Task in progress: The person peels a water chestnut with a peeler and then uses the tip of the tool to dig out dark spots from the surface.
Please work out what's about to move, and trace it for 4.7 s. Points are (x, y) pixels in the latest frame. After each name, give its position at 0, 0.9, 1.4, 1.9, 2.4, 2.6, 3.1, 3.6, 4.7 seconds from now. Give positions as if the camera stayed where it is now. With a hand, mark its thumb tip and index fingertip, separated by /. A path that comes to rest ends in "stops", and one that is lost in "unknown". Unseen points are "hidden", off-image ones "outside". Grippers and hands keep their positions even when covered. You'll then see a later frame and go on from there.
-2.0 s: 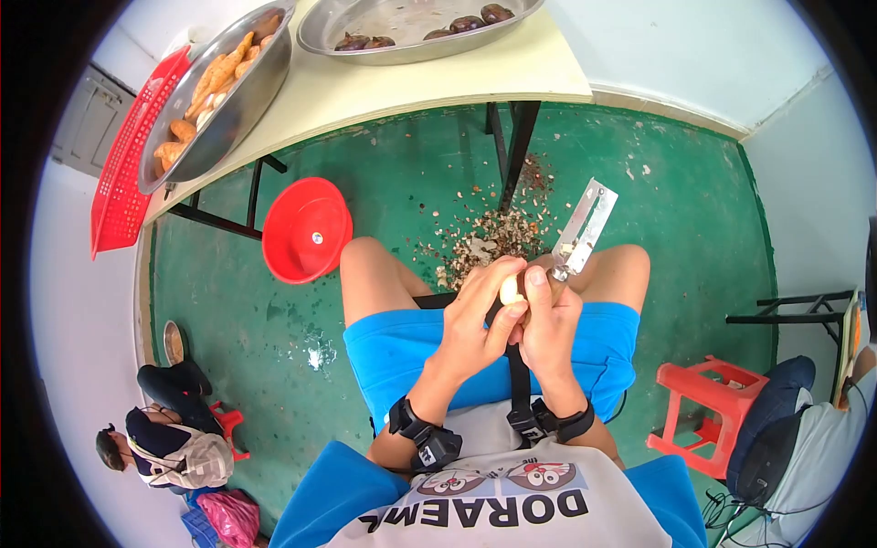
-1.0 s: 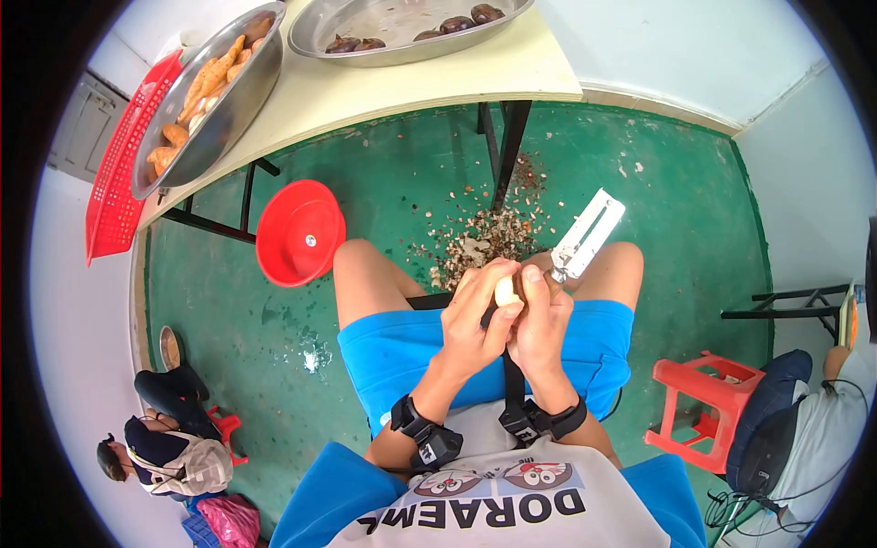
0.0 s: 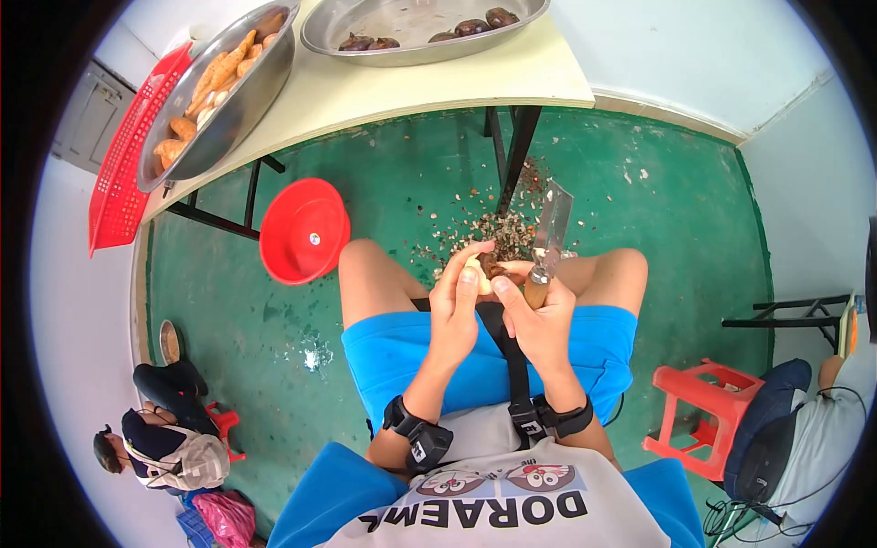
partly peeled water chestnut: (482, 274) (478, 287) (458, 276) (476, 285) (463, 283) (465, 283) (473, 287) (476, 290) (469, 282)
metal peeler with wooden handle: (548, 248) (571, 246) (578, 234) (522, 240) (572, 231) (556, 234) (493, 268) (508, 265) (505, 245)
left hand: (469, 267)/(486, 245) (456, 260)/(496, 272) (439, 249)/(475, 262) (457, 259)/(479, 264) (446, 253)/(479, 270) (447, 251)/(479, 268) (455, 259)/(475, 268) (460, 264)/(479, 272) (449, 257)/(476, 262)
right hand: (499, 279)/(500, 265) (508, 285)/(506, 291) (536, 256)/(532, 248) (490, 282)/(495, 280) (528, 264)/(526, 267) (520, 270)/(521, 249) (482, 298)/(489, 280) (480, 301)/(488, 293) (487, 282)/(492, 285)

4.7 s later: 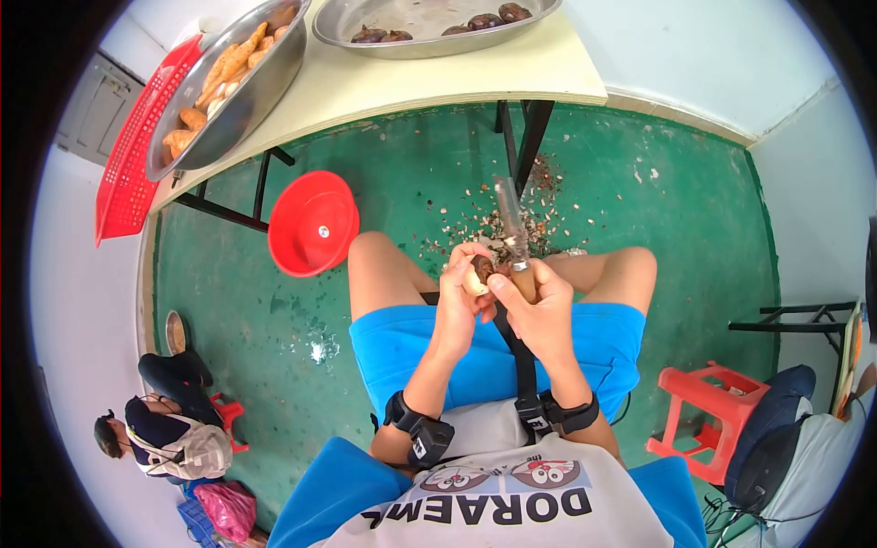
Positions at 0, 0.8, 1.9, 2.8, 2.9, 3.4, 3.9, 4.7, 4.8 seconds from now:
partly peeled water chestnut: (478, 275) (484, 283) (487, 303) (485, 302) (485, 301) (486, 292) (488, 294) (473, 278) (476, 276)
metal peeler with wooden handle: (515, 238) (571, 233) (529, 250) (512, 263) (511, 259) (529, 238) (514, 257) (575, 223) (570, 224)
left hand: (459, 250)/(486, 255) (460, 252)/(494, 263) (483, 263)/(497, 271) (470, 247)/(503, 280) (473, 246)/(505, 280) (474, 254)/(494, 278) (477, 258)/(483, 262) (458, 248)/(478, 258) (458, 246)/(480, 259)
right hand: (497, 276)/(502, 279) (523, 266)/(522, 271) (494, 285)/(500, 275) (491, 292)/(498, 282) (491, 291)/(498, 281) (509, 275)/(510, 266) (503, 285)/(505, 282) (548, 251)/(549, 250) (545, 252)/(544, 257)

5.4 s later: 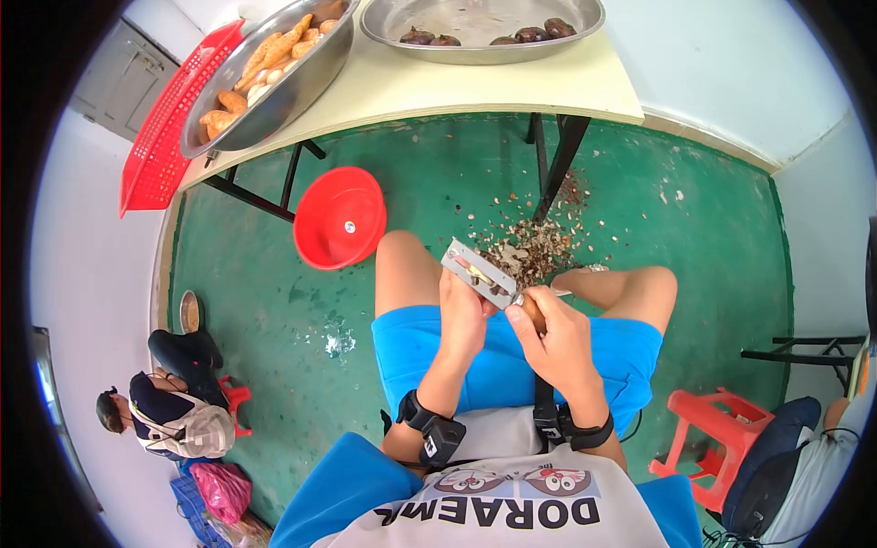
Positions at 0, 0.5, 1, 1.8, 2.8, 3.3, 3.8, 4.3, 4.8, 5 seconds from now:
partly peeled water chestnut: (474, 275) (473, 280) (468, 285) (482, 286) (511, 294) (497, 273) (471, 275) (471, 278) (490, 257) (488, 255)
metal peeler with wooden handle: (492, 281) (488, 283) (481, 287) (493, 279) (539, 248) (544, 249) (492, 279) (489, 276) (563, 239) (552, 246)
left hand: (454, 248)/(480, 261) (443, 256)/(455, 264) (437, 265)/(442, 271) (454, 261)/(459, 272) (507, 280)/(517, 254) (472, 246)/(510, 251) (443, 259)/(465, 252) (448, 268)/(457, 261) (466, 250)/(488, 234) (458, 244)/(490, 226)
right hand: (509, 312)/(525, 299) (501, 315)/(518, 309) (494, 322)/(509, 324) (503, 314)/(517, 319) (549, 280)/(569, 269) (549, 288)/(556, 285) (505, 313)/(522, 299) (500, 314)/(514, 310) (557, 274)/(555, 284) (551, 286)/(563, 277)

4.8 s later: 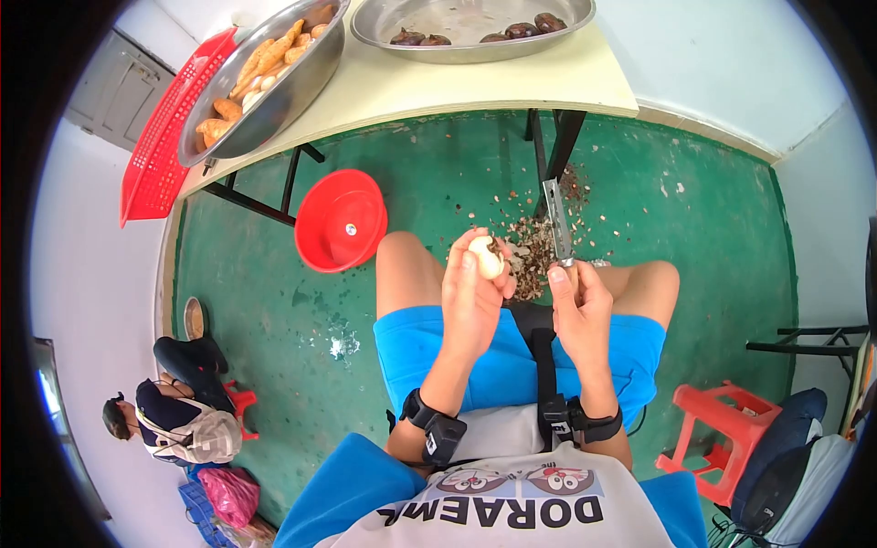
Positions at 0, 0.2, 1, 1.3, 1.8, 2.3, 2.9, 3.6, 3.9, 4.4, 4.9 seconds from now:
partly peeled water chestnut: (486, 256) (484, 253) (496, 258) (484, 258) (476, 264) (470, 266) (465, 274) (478, 276) (478, 276) (490, 272) (493, 266)
metal peeler with wooden handle: (560, 236) (550, 243) (576, 236) (546, 248) (503, 273) (495, 277) (490, 278) (499, 275) (499, 274) (505, 265) (549, 244)
left hand: (462, 249)/(484, 233) (454, 243)/(486, 225) (474, 247)/(508, 237) (454, 240)/(496, 237) (457, 245)/(490, 233) (444, 253)/(462, 238) (445, 263)/(451, 247) (462, 268)/(465, 255) (467, 271)/(466, 257) (484, 274)/(477, 255) (462, 253)/(490, 244)
right hand: (555, 271)/(554, 281) (549, 283)/(561, 274) (562, 283)/(571, 269) (538, 288)/(550, 272) (510, 304)/(525, 289) (506, 307)/(517, 298) (499, 310)/(510, 305) (508, 306)/(516, 305) (510, 304)/(515, 302) (513, 298)/(514, 309) (549, 275)/(548, 283)

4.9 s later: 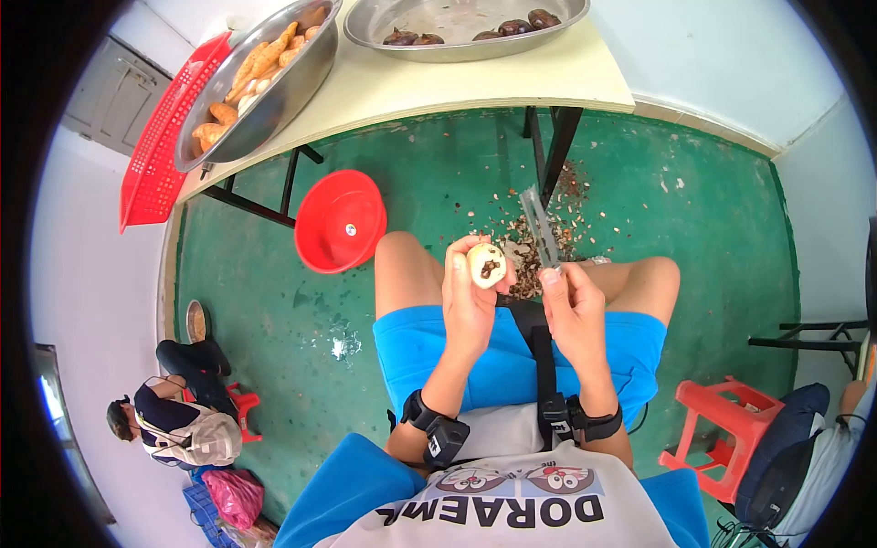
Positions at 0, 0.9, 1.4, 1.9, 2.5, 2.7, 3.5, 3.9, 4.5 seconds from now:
partly peeled water chestnut: (486, 264) (469, 272) (492, 283) (485, 282) (494, 264) (491, 264) (484, 276) (474, 263) (475, 269)
metal peeler with wooden handle: (544, 241) (493, 273) (541, 245) (534, 248) (571, 238) (558, 241) (540, 243) (545, 246) (520, 258)
left hand: (455, 251)/(483, 242) (440, 252)/(466, 250) (470, 275)/(476, 268) (459, 264)/(483, 247) (471, 245)/(503, 240) (464, 246)/(500, 241) (458, 271)/(469, 257) (434, 249)/(475, 229) (444, 245)/(485, 255)
right hand: (545, 273)/(543, 281) (504, 305)/(519, 299) (544, 274)/(550, 283) (539, 279)/(557, 270) (558, 272)/(575, 265) (549, 279)/(558, 271) (546, 277)/(544, 283) (538, 282)/(542, 278) (525, 293)/(531, 284)

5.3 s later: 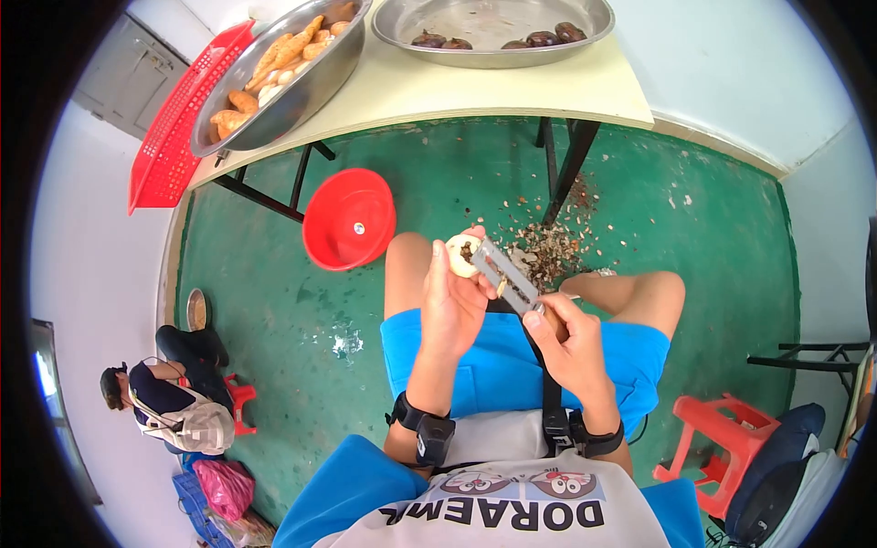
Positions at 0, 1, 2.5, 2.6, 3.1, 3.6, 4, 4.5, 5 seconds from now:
partly peeled water chestnut: (465, 255) (446, 256) (451, 257) (453, 257) (450, 256) (444, 257) (456, 260) (454, 256) (445, 261)
metal peeler with wooden handle: (517, 286) (493, 310) (496, 311) (496, 310) (496, 310) (487, 304) (514, 280) (498, 306) (527, 274)
left hand: (434, 239)/(481, 228) (411, 244)/(441, 236) (421, 251)/(442, 236) (423, 250)/(440, 237) (427, 253)/(433, 244) (424, 259)/(420, 249) (430, 255)/(439, 244) (438, 259)/(433, 244) (424, 264)/(427, 252)
right hand: (528, 315)/(536, 307) (512, 335)/(517, 330) (516, 335)/(515, 340) (516, 334)/(514, 339) (519, 330)/(508, 338) (509, 326)/(504, 344) (528, 310)/(520, 326) (523, 326)/(515, 347) (533, 309)/(534, 323)

